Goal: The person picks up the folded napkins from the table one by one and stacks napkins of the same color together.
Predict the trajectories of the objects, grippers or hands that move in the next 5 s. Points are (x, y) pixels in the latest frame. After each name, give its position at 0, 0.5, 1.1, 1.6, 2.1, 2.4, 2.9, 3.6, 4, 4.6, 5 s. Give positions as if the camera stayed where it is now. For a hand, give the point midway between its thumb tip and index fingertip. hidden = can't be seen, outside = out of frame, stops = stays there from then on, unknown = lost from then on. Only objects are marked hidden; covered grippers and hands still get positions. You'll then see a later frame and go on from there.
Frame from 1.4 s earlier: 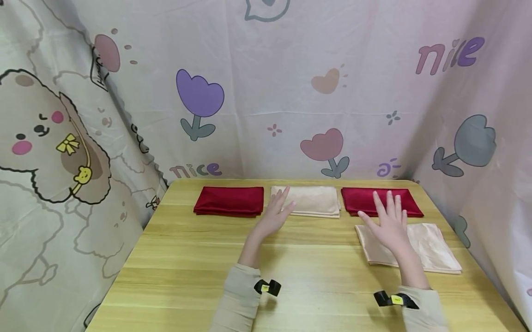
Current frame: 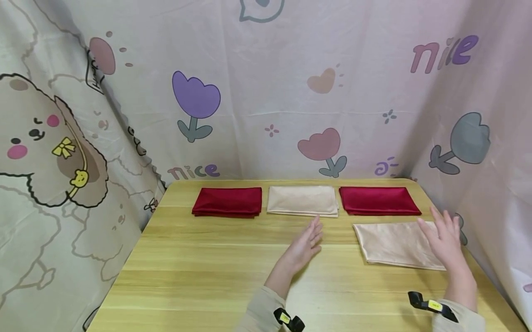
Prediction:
cream folded napkin: (400, 245) (400, 245) (402, 245) (406, 248) (409, 247) (408, 247) (406, 247) (406, 246) (403, 245) (397, 238) (391, 233)
left hand: (312, 221) (326, 232) (337, 234) (351, 233) (365, 230) (378, 240) (380, 244) (378, 246) (376, 245) (368, 235) (362, 228)
right hand: (427, 217) (434, 224) (431, 229) (436, 234) (437, 237) (435, 237) (427, 239) (422, 238) (419, 239) (414, 234) (411, 230)

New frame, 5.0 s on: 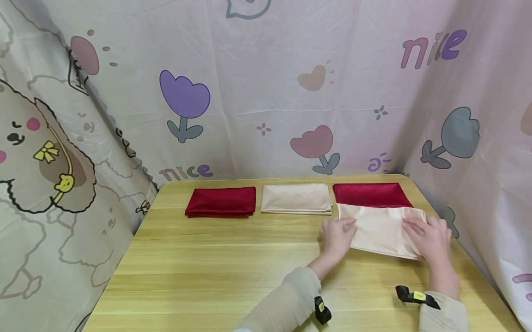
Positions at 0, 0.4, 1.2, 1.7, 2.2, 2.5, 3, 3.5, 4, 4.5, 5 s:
cream folded napkin: (382, 231) (375, 225) (359, 216) (350, 212) (338, 210) (333, 209) (323, 208) (315, 208) (309, 205) (304, 204) (301, 202)
left hand: (355, 225) (346, 219) (328, 208) (317, 204) (307, 202) (301, 202) (293, 203) (285, 204) (279, 201) (275, 200) (272, 199)
right hand: (403, 226) (396, 221) (383, 213) (372, 210) (360, 208) (354, 208) (344, 205) (335, 205) (328, 202) (323, 201) (320, 199)

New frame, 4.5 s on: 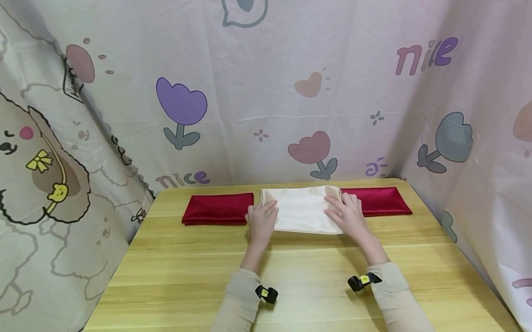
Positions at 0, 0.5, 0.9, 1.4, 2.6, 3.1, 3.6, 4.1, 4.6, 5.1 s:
cream folded napkin: (303, 209) (299, 208) (297, 208) (295, 204) stops
left hand: (273, 205) (271, 205) (269, 204) (265, 201) stops
right hand: (321, 206) (318, 204) (315, 203) (311, 200) (307, 196) (308, 196) (308, 198) stops

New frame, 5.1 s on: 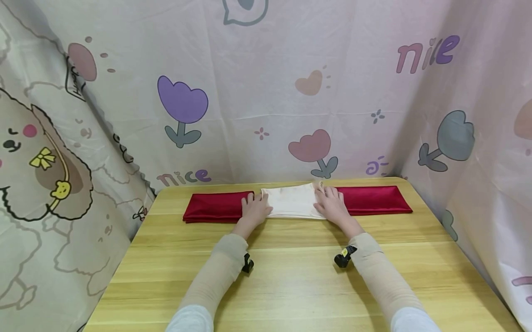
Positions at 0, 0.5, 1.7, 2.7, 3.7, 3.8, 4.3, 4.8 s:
right hand: (311, 198) (311, 198) (316, 196) (322, 198) (313, 198) (310, 197) (294, 197) (273, 195)

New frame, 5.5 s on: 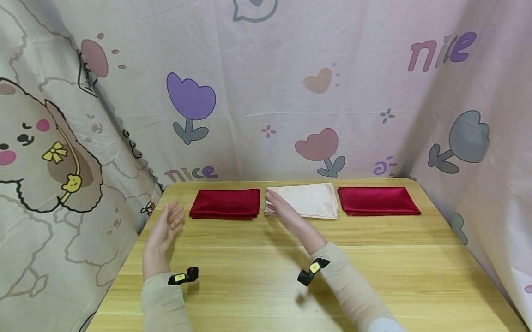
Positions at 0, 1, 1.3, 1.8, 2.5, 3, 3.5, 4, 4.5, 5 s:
left hand: (162, 203) (169, 200) (172, 199) (176, 198) (180, 196) (186, 195) (195, 200) (197, 206) (192, 210) (188, 210)
right hand: (261, 192) (251, 194) (253, 195) (253, 196) (248, 195) (238, 201) (231, 209) (232, 211) (230, 215) (230, 216)

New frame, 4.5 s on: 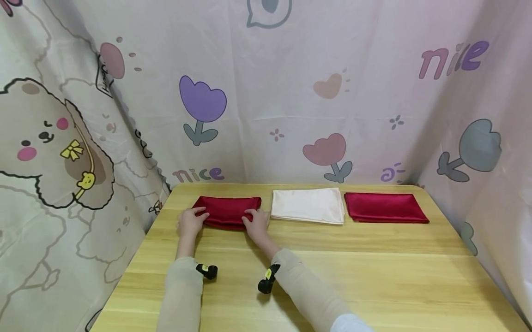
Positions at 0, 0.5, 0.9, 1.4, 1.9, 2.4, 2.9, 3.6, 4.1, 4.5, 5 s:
red folded napkin: (226, 211) (225, 211) (226, 211) (228, 211) (235, 212) (241, 212) (255, 210) (274, 208) (284, 208) (289, 206) (297, 206)
left hand: (199, 210) (196, 211) (196, 213) (199, 214) (205, 216) (212, 217) (226, 214) (245, 212) (255, 213) (260, 213) (268, 211)
right hand: (237, 216) (237, 218) (239, 218) (244, 215) (252, 216) (260, 217) (274, 215) (294, 211) (304, 211) (309, 210) (318, 210)

